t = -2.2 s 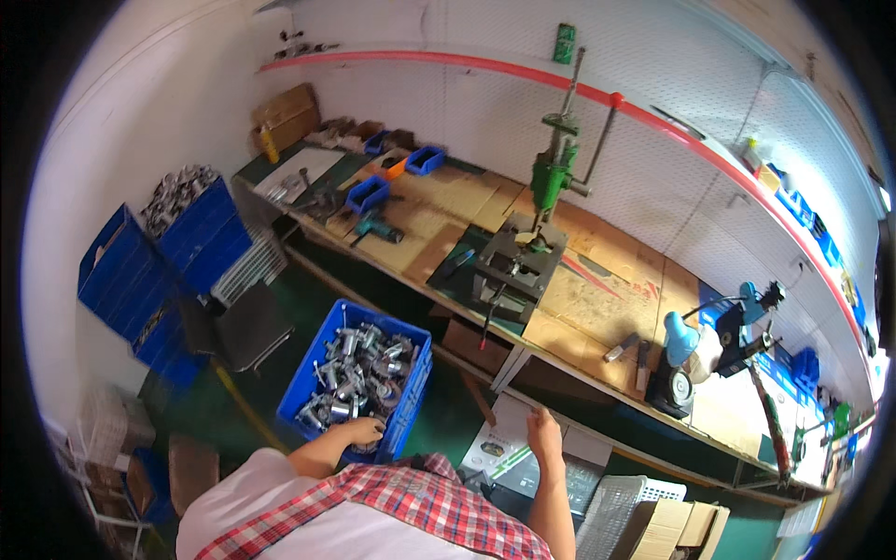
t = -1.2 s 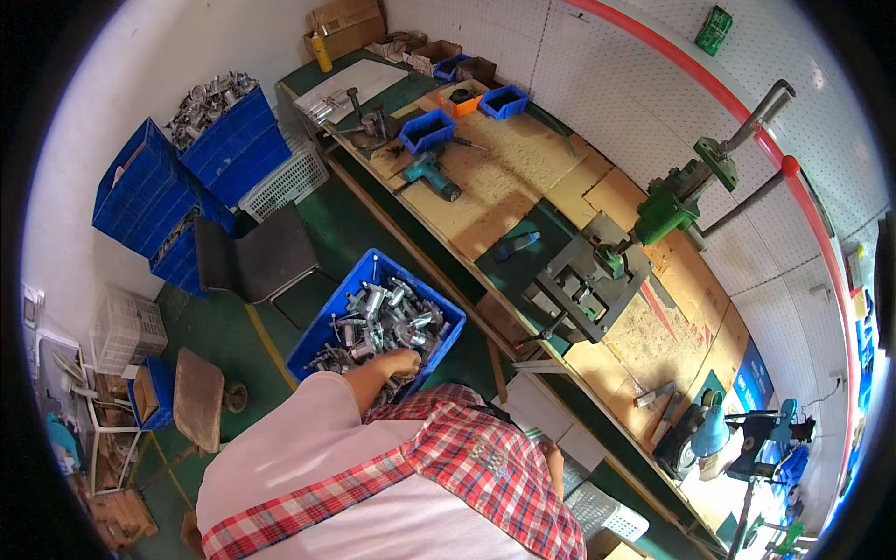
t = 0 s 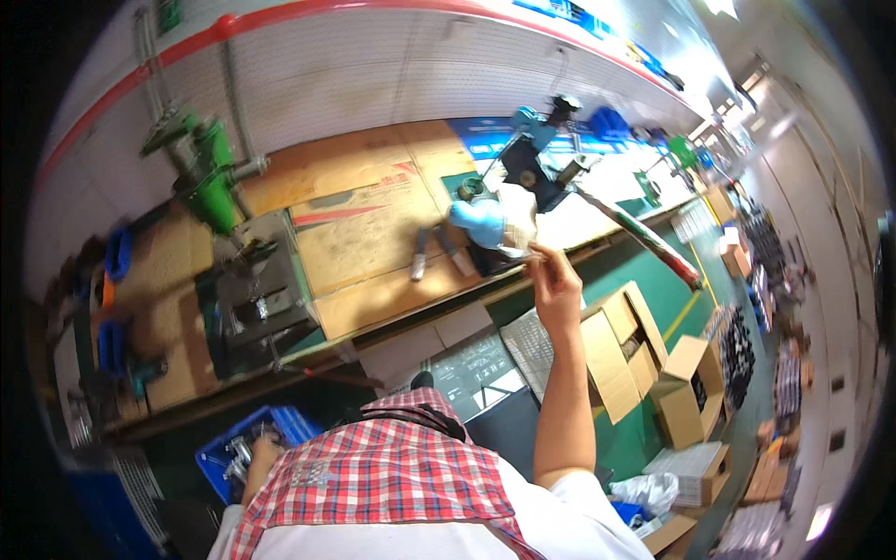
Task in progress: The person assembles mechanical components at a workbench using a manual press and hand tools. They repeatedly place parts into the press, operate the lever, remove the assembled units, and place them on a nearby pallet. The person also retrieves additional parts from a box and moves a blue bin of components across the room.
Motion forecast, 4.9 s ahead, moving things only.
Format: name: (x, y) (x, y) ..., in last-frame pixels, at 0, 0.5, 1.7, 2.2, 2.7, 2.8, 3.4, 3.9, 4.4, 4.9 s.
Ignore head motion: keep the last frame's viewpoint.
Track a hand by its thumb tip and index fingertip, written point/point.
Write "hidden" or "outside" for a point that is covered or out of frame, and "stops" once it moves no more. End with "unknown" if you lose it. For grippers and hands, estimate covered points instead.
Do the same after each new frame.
left hand: (280, 448)/(277, 438) (297, 419)/(291, 412) (296, 465)/(296, 463) (315, 491)/(309, 491) (397, 554)/(395, 557) (429, 542)/(430, 545) (477, 523)/(473, 528) (512, 552)/(514, 554) outside outside
right hand: (538, 270)/(535, 257) (616, 130)/(619, 128) (636, 55)/(618, 43) (500, 143)/(405, 114) (283, 407)/(268, 413) (306, 426)/(296, 434) (338, 514)/(336, 516) outside outside unknown

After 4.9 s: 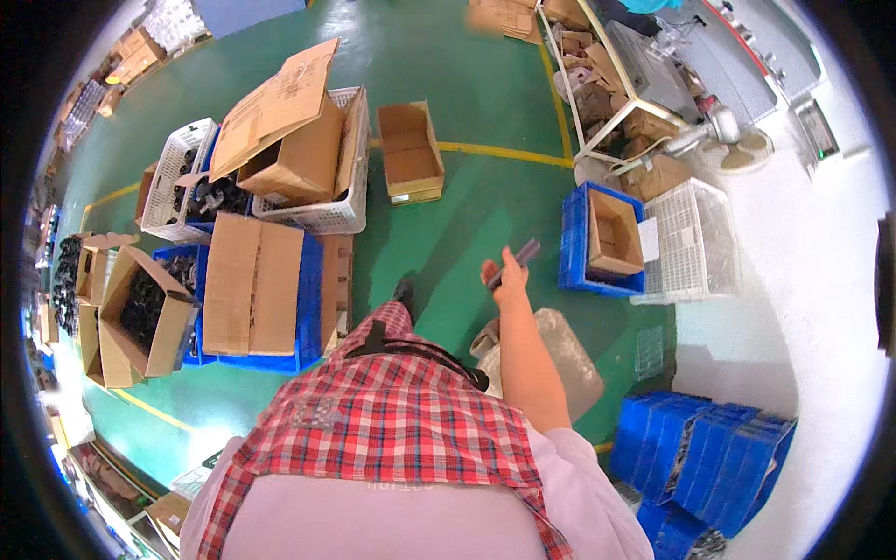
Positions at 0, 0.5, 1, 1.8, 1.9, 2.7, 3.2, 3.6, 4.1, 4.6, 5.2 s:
flat metal trolley with T-handle: (552, 364) (565, 344) (555, 342) (534, 251) (531, 240) (540, 195) hidden hidden hidden (438, 54) (398, 50)
left hand: (298, 395)/(297, 389) (328, 217)/(326, 217) (358, 151)/(361, 150) (435, 57)/(440, 60) (438, 57)/(442, 60) (373, 53)/(373, 55) (360, 39)/(357, 43) (338, 28)/(333, 34) (298, 45)/(295, 52) (254, 43)/(250, 50) (232, 33)/(230, 38)
right hand: (511, 251)/(515, 261) (555, 253)/(558, 259) (516, 240)/(525, 252) (506, 136)/(513, 154) (514, 120)/(519, 139) (545, 86)/(546, 92) (522, 48)/(519, 48) (464, 10)/(462, 11) outside outside outside

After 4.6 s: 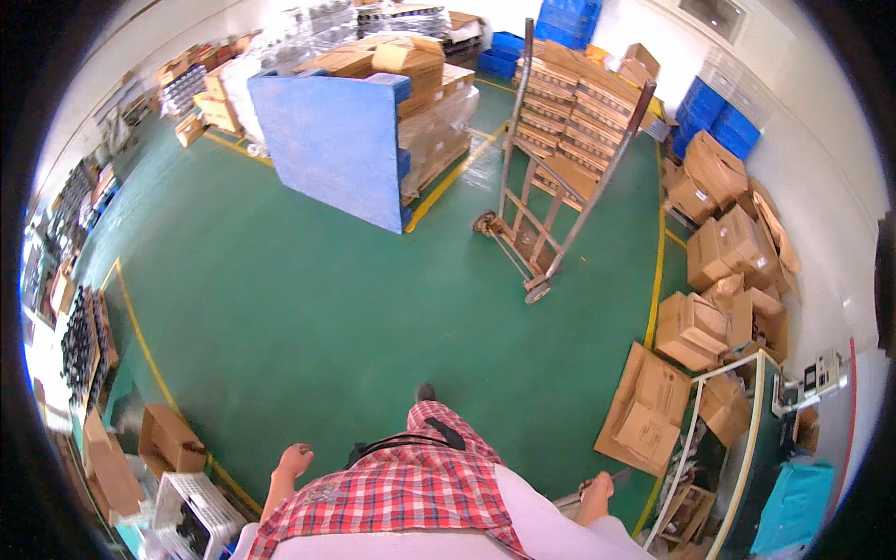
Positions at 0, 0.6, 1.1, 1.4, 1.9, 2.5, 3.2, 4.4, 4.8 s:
flat metal trolley with T-handle: (571, 508) (528, 494) (513, 457) (507, 440) (516, 452) stops
two-wheeled metal hand truck: (540, 213) (540, 213) (540, 213) (540, 213) (540, 213) (545, 176) (615, 163) (703, 207) (698, 255)
left hand: (310, 451)/(306, 445) (285, 344)/(285, 342) (291, 304)/(292, 303) (277, 292)/(276, 292) (396, 161)/(399, 156) (533, 22)/(537, 21) (600, 48)/(602, 51) (732, 117)/(731, 114) (745, 165)/(742, 169)
right hand: (601, 476)/(597, 479) (548, 398)/(546, 405) (479, 345)/(488, 354) (459, 326)/(492, 322) (526, 257)/(546, 258) (671, 112)/(674, 121) (668, 110)/(671, 116) (771, 177)/(772, 180) (751, 219)/(759, 227)

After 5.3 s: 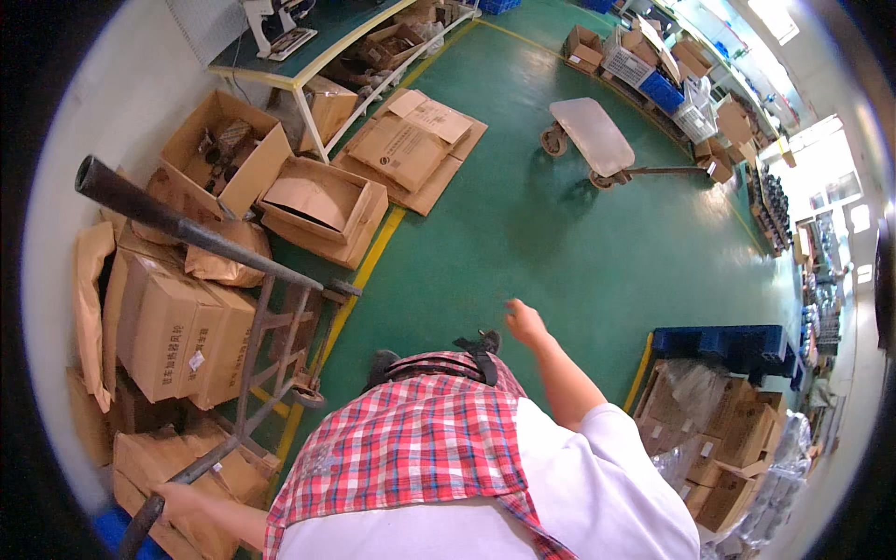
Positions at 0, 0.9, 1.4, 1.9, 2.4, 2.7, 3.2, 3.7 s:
flat metal trolley with T-handle: (591, 137) (591, 137) (591, 137) (592, 140) (587, 141) (585, 143) (584, 176) (557, 211)
two-wheeled metal hand truck: (277, 343) hidden hidden hidden hidden hidden hidden (239, 201)
left hand: (142, 478)/(149, 487) (551, 170)/(547, 164) (674, 172)/(670, 168) (695, 178)/(688, 161) (688, 180)/(684, 173) (665, 195)/(666, 185) (608, 214)/(616, 209) (533, 258)/(544, 254)
right hand: (506, 317)/(508, 306) (574, 392)/(574, 393) (578, 375)/(574, 379) (573, 377)/(565, 384) (572, 381)/(560, 387) (572, 389)/(561, 395) (635, 325)/(637, 322) (534, 281)/(543, 266)

